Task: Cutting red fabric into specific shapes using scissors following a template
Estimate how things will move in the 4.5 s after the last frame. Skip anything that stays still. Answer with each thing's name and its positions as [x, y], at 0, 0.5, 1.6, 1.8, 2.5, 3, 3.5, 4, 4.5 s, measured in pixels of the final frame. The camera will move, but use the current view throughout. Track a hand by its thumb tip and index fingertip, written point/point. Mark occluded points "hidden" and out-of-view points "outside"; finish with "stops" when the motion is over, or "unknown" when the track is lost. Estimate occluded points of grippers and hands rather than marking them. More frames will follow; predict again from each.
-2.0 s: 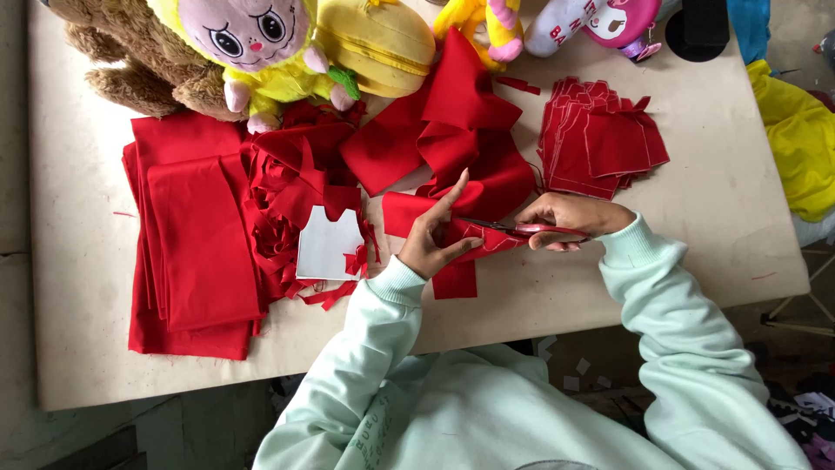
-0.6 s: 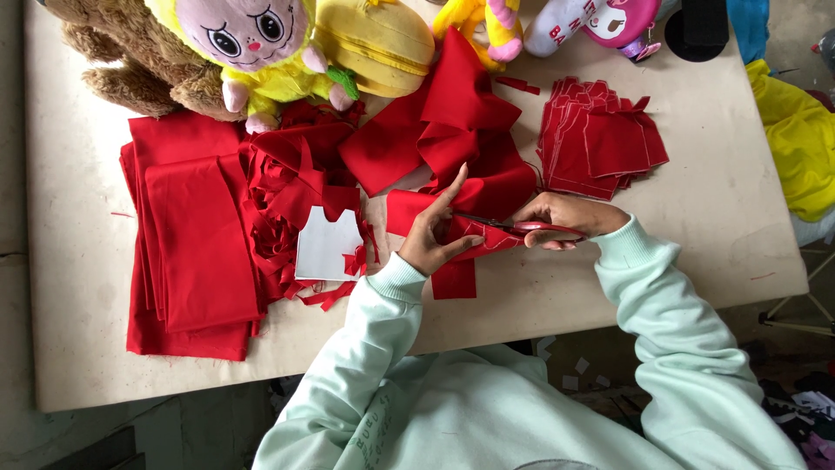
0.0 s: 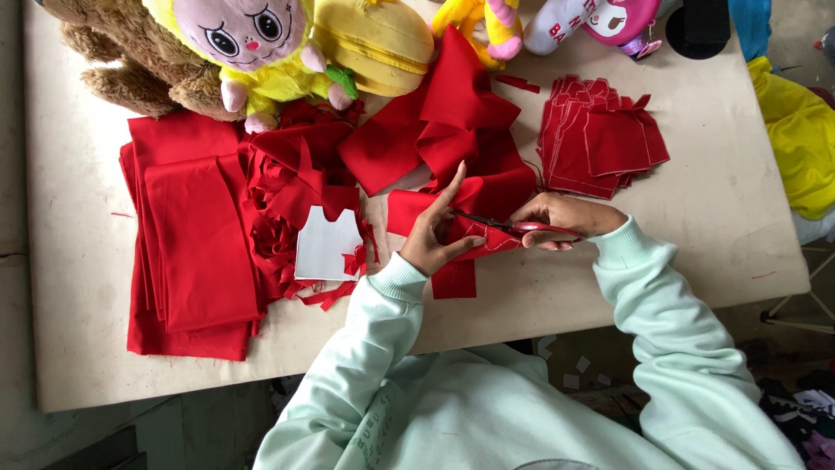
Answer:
red-handled scissors: [511, 228] [512, 223] [525, 176] [536, 171] [518, 223] [506, 243] stops
red fabric piece with chalk outline: [478, 238] [478, 234] [463, 213] [462, 220] [434, 198] [438, 204] stops
left hand: [488, 236]/[465, 155] [480, 247]/[428, 161] [464, 235]/[471, 212] [458, 243]/[470, 228] [447, 227]/[443, 196] [457, 241]/[445, 201] [452, 241]/[440, 198] [454, 243]/[440, 200] [457, 246]/[439, 198]
right hand: [517, 247]/[532, 242] [533, 244]/[528, 240] [481, 198]/[495, 188] [482, 197]/[499, 181] [515, 245]/[487, 242] [507, 267]/[489, 261] stops

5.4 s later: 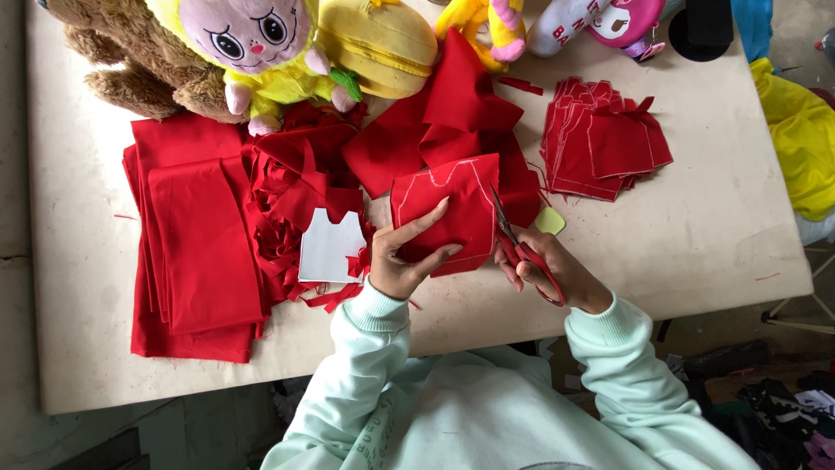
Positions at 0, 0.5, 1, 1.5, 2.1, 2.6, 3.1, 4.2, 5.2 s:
right hand: [516, 271]/[498, 265] [523, 275]/[511, 269] [521, 275]/[516, 270] [519, 277]/[510, 271] [519, 272]/[511, 270] [514, 270]/[507, 271] [516, 273]/[498, 273] [508, 267]/[505, 271] [508, 273]/[506, 273]

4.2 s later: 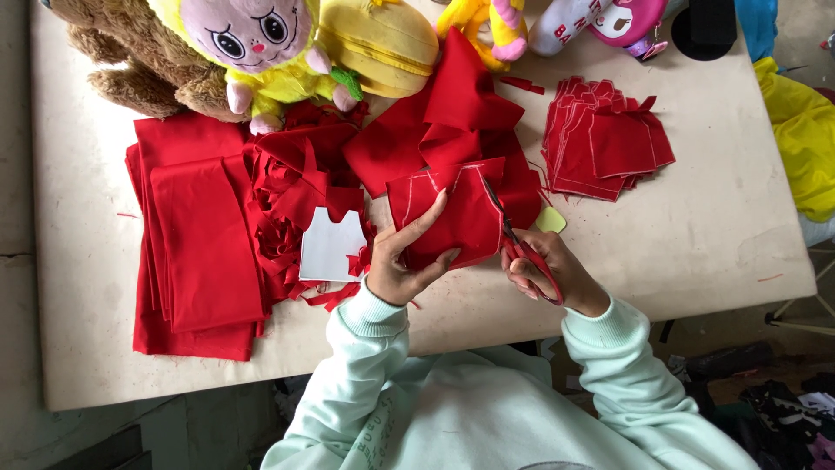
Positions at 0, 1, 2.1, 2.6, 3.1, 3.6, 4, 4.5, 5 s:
red-handled scissors: [513, 239] [513, 238] [515, 237] [514, 236] [515, 237] [520, 236] [521, 236] [523, 237] [534, 238]
red fabric piece with chalk outline: [446, 213] [451, 215] [454, 217] [453, 216] [452, 217] [458, 223] [458, 223] [448, 227] [447, 243]
left hand: [458, 250]/[448, 196] [465, 252]/[453, 195] [462, 260]/[453, 207] [463, 259]/[454, 205] [463, 259]/[453, 204] [460, 263]/[458, 213] [463, 267]/[460, 214] [449, 257]/[452, 215] [445, 272]/[457, 223]
right hand: [509, 266]/[506, 270] [508, 271]/[506, 272] [511, 270]/[502, 269] [512, 269]/[506, 271] [507, 262]/[510, 272] [517, 265]/[504, 266] [516, 261]/[510, 266] [522, 271]/[520, 272] [531, 273]/[535, 264]

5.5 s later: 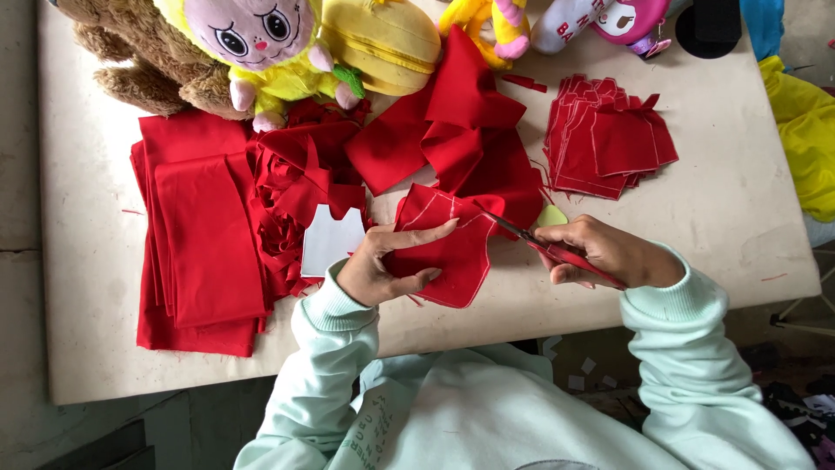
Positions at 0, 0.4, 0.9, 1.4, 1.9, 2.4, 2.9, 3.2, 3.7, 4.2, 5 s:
red-handled scissors: [535, 242] [538, 241] [538, 243] [535, 243] [536, 242] [535, 241] [535, 243] [534, 242] [509, 228] [477, 217] [469, 246]
red fabric piece with chalk outline: [442, 244] [441, 243] [440, 244] [443, 246] [443, 243] [440, 243] [443, 245] [443, 245] [450, 206] [436, 176] [416, 175]
left hand: [439, 274]/[454, 228] [433, 276]/[450, 231] [433, 279]/[449, 230] [435, 277]/[454, 230] [433, 277]/[450, 231] [434, 277]/[451, 227] [434, 278]/[452, 231] [434, 277]/[452, 231] [420, 215]/[412, 175] [451, 248]/[474, 252] [412, 216]/[392, 182]
right hand: [546, 281]/[552, 272] [546, 277]/[560, 269] [546, 280]/[561, 272] [557, 286]/[549, 274] [556, 283]/[551, 274] [546, 283]/[556, 277] [551, 284]/[550, 274] [544, 282]/[553, 273] [514, 255]/[523, 262] [469, 233]/[482, 250] [456, 274]/[470, 285]

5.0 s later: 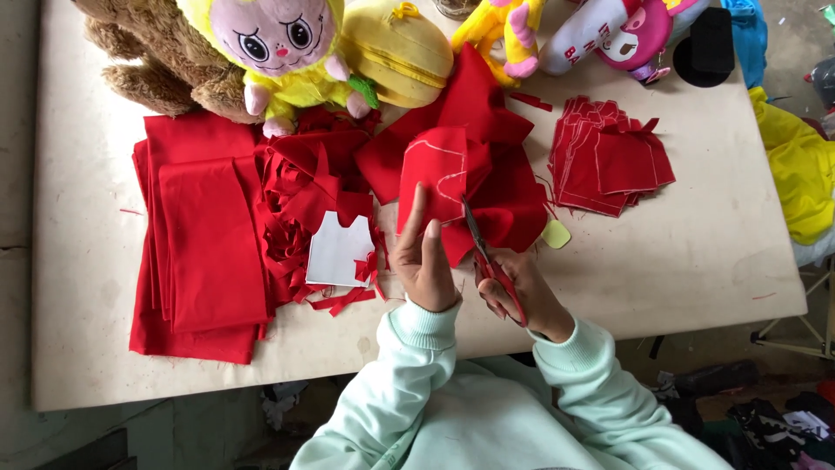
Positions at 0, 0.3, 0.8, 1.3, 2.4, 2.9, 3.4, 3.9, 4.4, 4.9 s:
red-handled scissors: [484, 255] [487, 260] [490, 256] [502, 260] stops
red fabric piece with chalk outline: [434, 183] [440, 190] [444, 191] [450, 195] stops
left hand: [430, 223]/[411, 190] [460, 220]/[421, 194] [463, 223]/[424, 198] [465, 226]/[429, 192] [466, 231]/[438, 193] [469, 231]/[442, 192] [467, 230]/[440, 188] stops
right hand: [472, 282]/[483, 294] [481, 290]/[474, 297] [484, 287]/[481, 291] [508, 295]/[505, 295] [517, 296]/[504, 293] [518, 292]/[508, 292] [515, 292]/[511, 295] stops

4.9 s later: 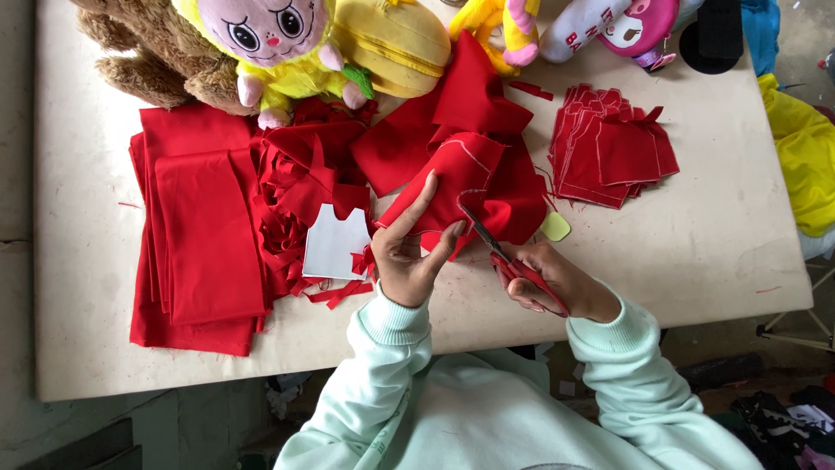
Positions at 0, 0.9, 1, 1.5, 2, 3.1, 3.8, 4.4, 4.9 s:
red-handled scissors: [501, 255] [502, 254] [502, 254] [505, 251] [517, 260] [526, 252] [523, 253] [517, 254] [515, 253]
red fabric piece with chalk outline: [450, 184] [457, 189] [460, 191] [462, 193] [465, 212] [455, 229] [442, 234] stops
left hand: [464, 225]/[430, 177] [472, 230]/[440, 180] [475, 233]/[444, 182] [455, 226]/[436, 184] [416, 268]/[414, 247] [462, 224]/[454, 215] [455, 215]/[446, 207] stops
right hand: [508, 286]/[503, 289] [508, 286]/[502, 288] [512, 289]/[499, 288] [511, 283]/[500, 284] [519, 291]/[519, 288] [547, 293]/[550, 288] [534, 286]/[540, 285] [529, 289]/[524, 284] [523, 284]/[511, 282]

